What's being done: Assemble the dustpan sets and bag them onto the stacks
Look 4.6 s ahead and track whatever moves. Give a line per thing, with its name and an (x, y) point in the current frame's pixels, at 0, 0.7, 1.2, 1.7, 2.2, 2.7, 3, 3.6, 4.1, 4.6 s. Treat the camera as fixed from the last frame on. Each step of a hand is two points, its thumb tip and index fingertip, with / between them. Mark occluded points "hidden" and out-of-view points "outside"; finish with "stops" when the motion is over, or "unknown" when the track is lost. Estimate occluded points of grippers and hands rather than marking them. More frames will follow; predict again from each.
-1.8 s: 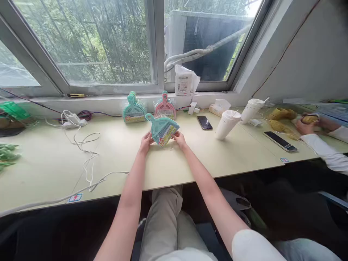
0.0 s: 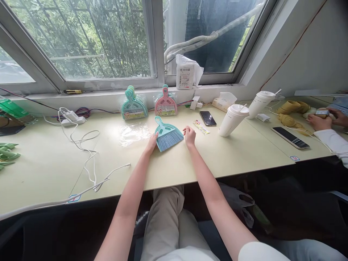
teal dustpan: (167, 135) (162, 133) (158, 136) (158, 139) (181, 143) (180, 143) (180, 142) (168, 133) (151, 130) (154, 131)
teal hand brush: (168, 137) (185, 131) (197, 131) (187, 145) (182, 141) (180, 142) (179, 141) (169, 135) (153, 131) (156, 132)
colorful label card: (202, 128) (202, 128) (202, 128) (202, 128) (202, 128) (202, 128) (202, 128) (202, 128) (178, 136) (179, 133)
left hand: (159, 131)/(162, 132) (151, 130)/(154, 131) (147, 133)/(148, 130) (146, 136)/(146, 136) (169, 140)/(169, 143) (162, 140)/(167, 137) (162, 140)/(166, 141) (166, 134)/(164, 129) (148, 131)/(145, 129) (152, 132)/(149, 130)
right hand: (187, 125)/(183, 131) (191, 126)/(187, 127) (189, 132)/(189, 128) (183, 140)/(182, 136) (175, 138)/(175, 130) (174, 140)/(173, 134) (173, 140)/(173, 138) (184, 124)/(183, 124) (182, 130)/(183, 130) (177, 133)/(177, 131)

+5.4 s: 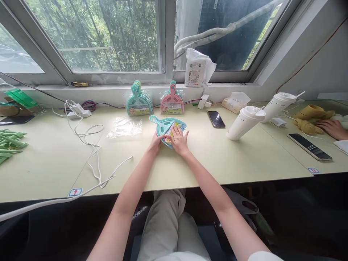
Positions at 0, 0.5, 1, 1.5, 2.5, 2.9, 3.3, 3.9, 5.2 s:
teal dustpan: (169, 131) (168, 129) (170, 132) (169, 135) (167, 127) (175, 122) (176, 122) (175, 122) (168, 126)
teal hand brush: (169, 131) (169, 129) (170, 132) (169, 135) (168, 128) (175, 123) (176, 123) (176, 123) (169, 126)
colorful label card: (173, 135) (173, 134) (173, 135) (173, 138) (172, 131) (177, 129) (179, 128) (178, 128) (173, 131)
clear plastic bag: (125, 128) (125, 128) (123, 128) (134, 131) (158, 108) (164, 112) (164, 115) (168, 114) (163, 122)
left hand: (168, 135)/(165, 129) (167, 135)/(164, 127) (142, 133)/(139, 128) (141, 135)/(145, 133) (151, 124)/(153, 121) (165, 128)/(170, 127) (173, 134)/(173, 129) (173, 132)/(169, 127) (164, 130)/(169, 128)
right hand: (169, 135)/(170, 126) (175, 131)/(174, 128) (176, 133)/(177, 132) (175, 136)/(175, 134) (174, 131)/(174, 130) (179, 129)/(180, 128) (181, 129)/(182, 128) (180, 129)/(181, 127) (175, 130)/(175, 129)

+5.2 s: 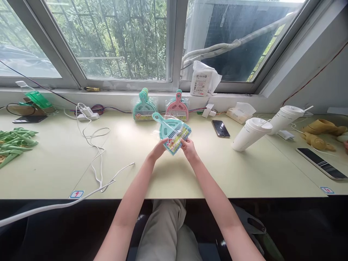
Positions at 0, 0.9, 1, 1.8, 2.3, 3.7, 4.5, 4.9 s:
teal dustpan: (173, 133) (163, 139) (164, 139) (178, 130) (177, 130) (175, 136) (180, 130) (174, 132)
teal hand brush: (174, 133) (165, 140) (166, 139) (178, 132) (178, 132) (176, 137) (180, 131) (174, 133)
colorful label card: (178, 138) (170, 144) (171, 143) (181, 137) (180, 137) (177, 142) (179, 137) (174, 139)
clear plastic bag: (169, 129) (164, 140) (165, 139) (179, 134) (179, 134) (176, 139) (180, 133) (174, 134)
right hand: (180, 138)/(180, 136) (173, 143)/(172, 140) (174, 142)/(173, 139) (183, 138)/(184, 135) (182, 136)/(182, 137) (188, 137)/(190, 134) (190, 138)/(192, 134) (186, 139)/(188, 136)

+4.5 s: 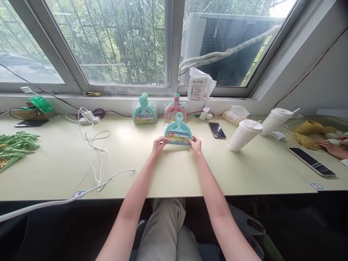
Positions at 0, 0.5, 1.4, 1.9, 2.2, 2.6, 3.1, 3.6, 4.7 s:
teal dustpan: (178, 132) (173, 134) (143, 115) stops
teal hand brush: (178, 133) (173, 135) (143, 117) stops
colorful label card: (178, 138) (173, 140) (143, 122) stops
clear plastic bag: (178, 135) (173, 136) (143, 118) stops
pink dustpan: (176, 110) (176, 110) (176, 110) (176, 110) (174, 114) (171, 115) (172, 128) (169, 143) (181, 139)
pink hand brush: (176, 112) (176, 112) (176, 112) (176, 112) (174, 116) (171, 117) (172, 130) (170, 144) (182, 140)
colorful label card: (175, 121) (175, 121) (175, 121) (175, 121) (173, 122) (169, 122) (171, 136) (174, 151) (188, 142)
clear plastic bag: (176, 112) (176, 112) (176, 112) (176, 112) (174, 116) (170, 117) (172, 131) (170, 145) (153, 146)
left hand: (170, 141)/(171, 140) (162, 141)/(161, 139) (133, 123)/(128, 119) (134, 124)/(128, 119) (134, 119)/(129, 114) (135, 119)/(130, 115) (151, 126)/(150, 124) (163, 138)/(161, 136) (140, 138)/(140, 136)
right hand: (188, 139)/(190, 136) (184, 141)/(186, 138) (154, 122)/(155, 117) (156, 119)/(159, 117) (180, 118)/(184, 118) (178, 120)/(180, 120) (182, 131)/(183, 131) (177, 148)/(177, 149) (189, 139)/(192, 140)

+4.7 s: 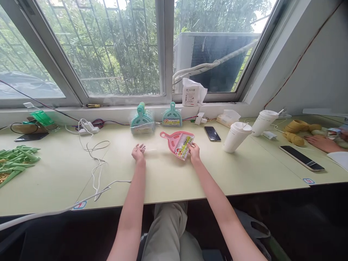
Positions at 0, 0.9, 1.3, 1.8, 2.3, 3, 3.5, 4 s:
pink dustpan: (178, 144) (164, 146) (172, 153) (175, 161) (163, 151) (163, 154) (169, 154) (184, 156)
pink hand brush: (179, 144) (165, 147) (173, 155) (176, 156) (205, 149) (191, 155) (192, 146) (184, 155)
colorful label card: (185, 146) (190, 142) (219, 147) stops
clear plastic bag: (152, 152) (124, 152) stops
left hand: (140, 145)/(139, 144) (156, 141)/(158, 142) (166, 145)/(168, 147) (171, 146)/(174, 149) (153, 143)/(157, 145) (152, 146)/(151, 147) (158, 149)/(158, 153) (170, 150)/(170, 147)
right hand: (186, 143)/(189, 144) (194, 139)/(190, 147) (182, 144)/(181, 148) (178, 146)/(176, 150) (200, 138)/(195, 141) (188, 150)/(187, 147) (191, 145)/(194, 142) (179, 152)/(179, 145)

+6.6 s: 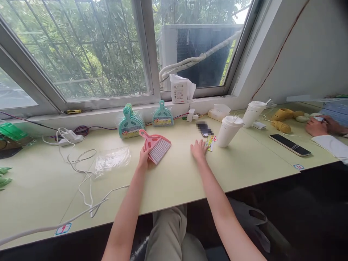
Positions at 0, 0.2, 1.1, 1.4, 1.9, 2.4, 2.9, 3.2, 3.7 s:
pink dustpan: (157, 147) (154, 146) (150, 146) (151, 147) (155, 148) (162, 150) (164, 149) (164, 148) (162, 144)
pink hand brush: (158, 149) (156, 148) (152, 148) (153, 148) (156, 149) (162, 151) (165, 150) (165, 150) (163, 145)
colorful label card: (210, 142) (192, 145) (173, 149) (174, 147) (181, 142) (165, 153) (165, 157) (166, 155) (165, 151)
left hand: (153, 147)/(151, 144) (151, 147)/(148, 144) (147, 147)/(144, 142) (147, 148)/(144, 143) (151, 148)/(148, 143) (157, 146)/(157, 143) (163, 153)/(162, 143) (163, 153)/(161, 143) (162, 150)/(157, 140)
right hand: (193, 145)/(197, 141) (177, 152)/(174, 148) (179, 153)/(171, 151) (180, 150)/(180, 145) (188, 146)/(191, 138) (176, 150)/(174, 149) (175, 150)/(171, 148) (176, 149)/(172, 147) (167, 149)/(168, 147)

